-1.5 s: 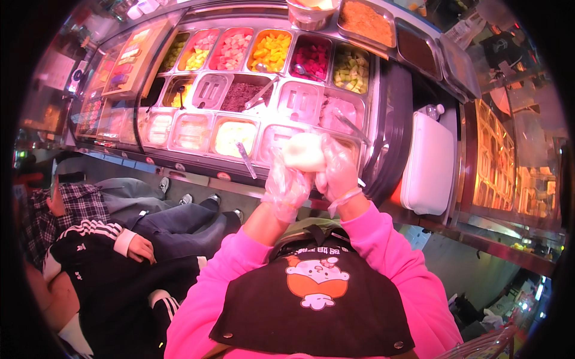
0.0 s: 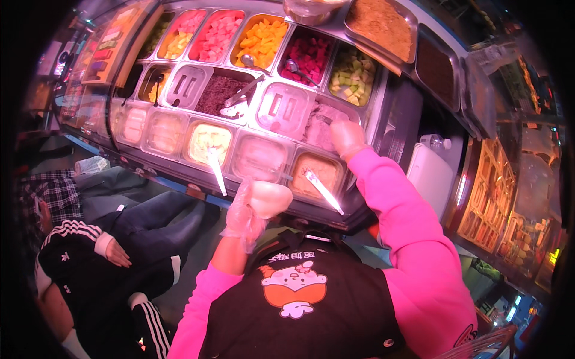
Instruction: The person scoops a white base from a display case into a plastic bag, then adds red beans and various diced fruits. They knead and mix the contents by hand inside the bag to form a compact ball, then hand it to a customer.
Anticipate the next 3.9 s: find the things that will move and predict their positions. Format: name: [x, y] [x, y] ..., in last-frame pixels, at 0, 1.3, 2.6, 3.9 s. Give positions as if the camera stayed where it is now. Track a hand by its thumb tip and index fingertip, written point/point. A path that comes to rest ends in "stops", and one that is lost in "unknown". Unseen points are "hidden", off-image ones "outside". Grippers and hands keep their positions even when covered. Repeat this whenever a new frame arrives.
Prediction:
white dough wrapper with fillings: [270, 197] [288, 147] [246, 140] [225, 181]
metal taro paste spatula: [325, 119] [329, 135] [266, 144] [329, 169]
left hand: [243, 178]/[265, 179] [272, 132]/[283, 130] [245, 138]/[251, 123] [231, 186]/[225, 165]
right hand: [337, 131]/[337, 131] [329, 140]/[326, 143] [277, 169]/[277, 148] [336, 186]/[331, 182]

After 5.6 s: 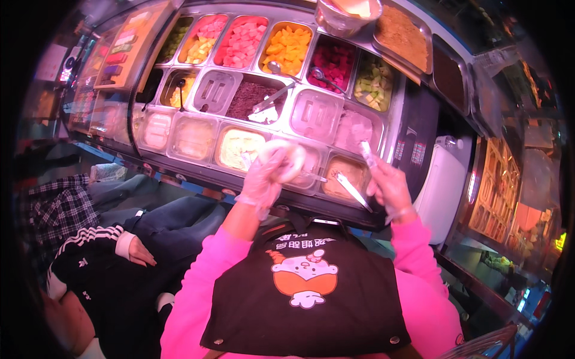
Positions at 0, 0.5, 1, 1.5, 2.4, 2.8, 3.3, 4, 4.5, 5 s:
white dough wrapper with fillings: [284, 160] [314, 147] [277, 138] [235, 166] [214, 154] [213, 152] [216, 146] [230, 113] [232, 119] [216, 123]
metal taro paste spatula: [369, 158] [339, 179] [356, 181] hidden hidden hidden hidden [355, 138] stops
metal red bean spatula: [272, 98] [272, 98] [272, 98] [272, 98] [269, 110] [267, 106] [266, 110] [237, 112] [231, 127] [248, 137]
left hand: [281, 152]/[285, 143] [337, 156]/[322, 136] [294, 138]/[280, 122] [243, 162]/[235, 153] [192, 145]/[213, 142] [189, 140]/[210, 137] [194, 135]/[215, 133] [219, 97]/[234, 96] [219, 106]/[228, 107] [202, 113]/[217, 112]
right hand: [374, 169]/[369, 157] [339, 202]/[341, 171] [367, 212]/[365, 182] [351, 132]/[350, 122] [282, 113]/[286, 112] [280, 111]/[283, 108] [278, 119]/[280, 120] [259, 141]/[248, 117] [265, 158]/[248, 133] [267, 155]/[252, 134]

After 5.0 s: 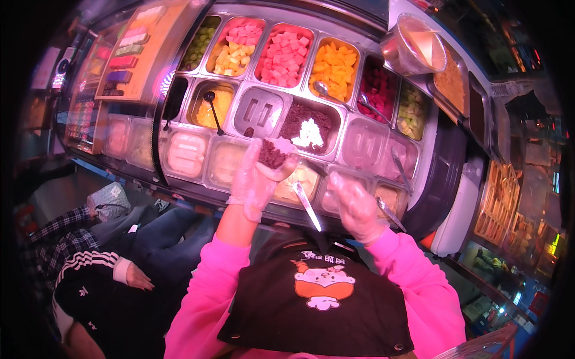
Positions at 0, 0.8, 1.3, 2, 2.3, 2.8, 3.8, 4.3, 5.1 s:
white dough wrapper with fillings: [276, 155] [255, 172] [276, 153] [290, 149] [302, 161] [279, 188] [255, 219] [257, 220] [263, 201]
metal red bean spatula: [329, 180] [322, 147] [334, 146] [344, 168] [332, 169] [327, 135] [320, 142] stops
metal cream spatula: [307, 206] [307, 206] [307, 206] [307, 206] [307, 206] [307, 206] [299, 193] [308, 194] [339, 249]
left hand: [259, 143]/[275, 142] [247, 168]/[253, 154] [258, 139]/[274, 139] [298, 140]/[287, 132] [281, 144]/[292, 142] [267, 172]/[274, 170] [232, 213]/[248, 204] [221, 217]/[249, 201] [207, 211]/[250, 171]
right hand: [339, 194]/[331, 176] [327, 149]/[329, 152] [352, 167]/[345, 168] [352, 201]/[353, 176] [350, 198]/[337, 187] [335, 143]/[332, 145] [309, 196]/[310, 196] [319, 195]/[320, 201] [345, 236]/[338, 225]

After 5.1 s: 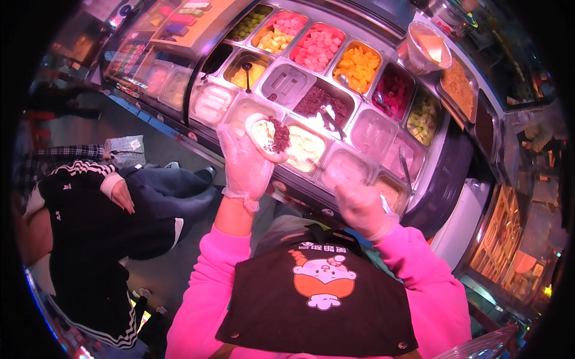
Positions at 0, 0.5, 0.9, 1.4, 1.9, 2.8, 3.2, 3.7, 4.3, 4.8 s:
white dough wrapper with fillings: [269, 137] [285, 157] [273, 140] [232, 123] [239, 131] [251, 113] [243, 130] [229, 131] [252, 136] [247, 121]
metal cream spatula: [327, 176] [326, 165] [292, 155] [301, 153] [302, 164] [279, 147] [288, 144] [325, 166] [306, 149] [289, 142]
left hand: [217, 126]/[265, 110] [233, 141]/[281, 130] [227, 124]/[270, 117] [195, 108]/[231, 105] [208, 111]/[242, 113] [210, 97]/[250, 88] [209, 110]/[246, 104] [196, 116]/[228, 112] [218, 112]/[256, 113] [212, 105]/[250, 98]
right hand: [337, 189]/[332, 167] [339, 176]/[334, 182] [313, 173]/[311, 184] [311, 167]/[310, 160] [308, 174]/[306, 178] [309, 179]/[299, 156] [305, 163]/[300, 160] [325, 173]/[327, 173] [319, 175]/[313, 173] [314, 177]/[305, 153]

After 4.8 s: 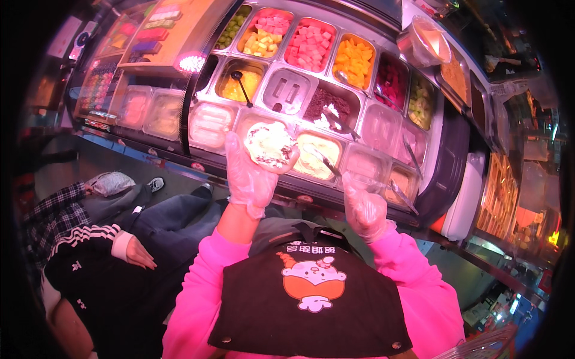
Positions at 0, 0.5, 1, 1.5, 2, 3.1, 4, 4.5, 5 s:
white dough wrapper with fillings: [271, 145] [204, 154] [199, 168] [203, 173] [202, 170] [228, 151] [267, 157] [244, 153] [212, 159]
metal cream spatula: [324, 162] [332, 166] hidden hidden hidden [330, 168] [327, 164] [318, 172] [283, 138]
clear plastic tub lid: [259, 121] [259, 121] [259, 121] [236, 131] [221, 126] [215, 121] stops
left hand: [228, 134]/[266, 117] [162, 154]/[194, 131] [159, 164]/[195, 147] [165, 166]/[206, 154] [164, 164]/[206, 151] [188, 138]/[227, 132] [224, 141]/[263, 132] [199, 143]/[240, 129] [168, 154]/[202, 138]
right hand: [351, 190]/[346, 172] [343, 175]/[345, 182] [292, 132]/[302, 122] [275, 116]/[276, 110] [247, 113]/[250, 105] [329, 177]/[339, 178] [339, 181]/[338, 178] [321, 188]/[316, 188] [302, 144]/[302, 140]

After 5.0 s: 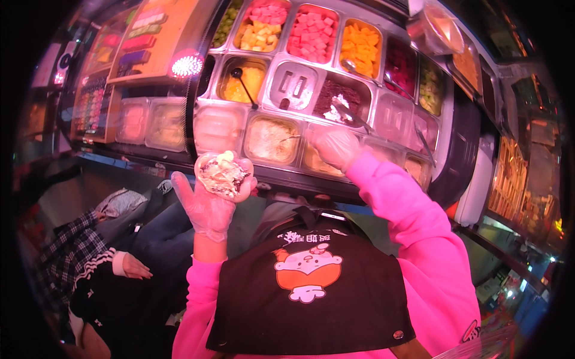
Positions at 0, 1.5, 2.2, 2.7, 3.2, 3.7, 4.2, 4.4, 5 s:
white dough wrapper with fillings: [223, 176] [270, 44] [240, 162] [252, 153] [250, 150] [245, 147] [252, 141] [259, 141] [266, 153]
metal cream spatula: [295, 137] hidden hidden hidden hidden [296, 138] [299, 150] [300, 156] [309, 173]
left hand: [173, 177]/[209, 153] [214, 26]/[267, 25] [188, 170]/[223, 137] [204, 153]/[241, 129] [206, 152]/[240, 129] [205, 153]/[237, 128] [275, 144]/[254, 127] [281, 141]/[254, 122] [273, 148]/[260, 130]
right hand: [316, 143]/[315, 138] [281, 134]/[285, 131] [304, 140]/[309, 136] [304, 138]/[301, 137] [302, 144]/[304, 144] [302, 136]/[310, 133] [309, 158]/[305, 162] [307, 167]/[306, 171] [318, 188]/[314, 191]

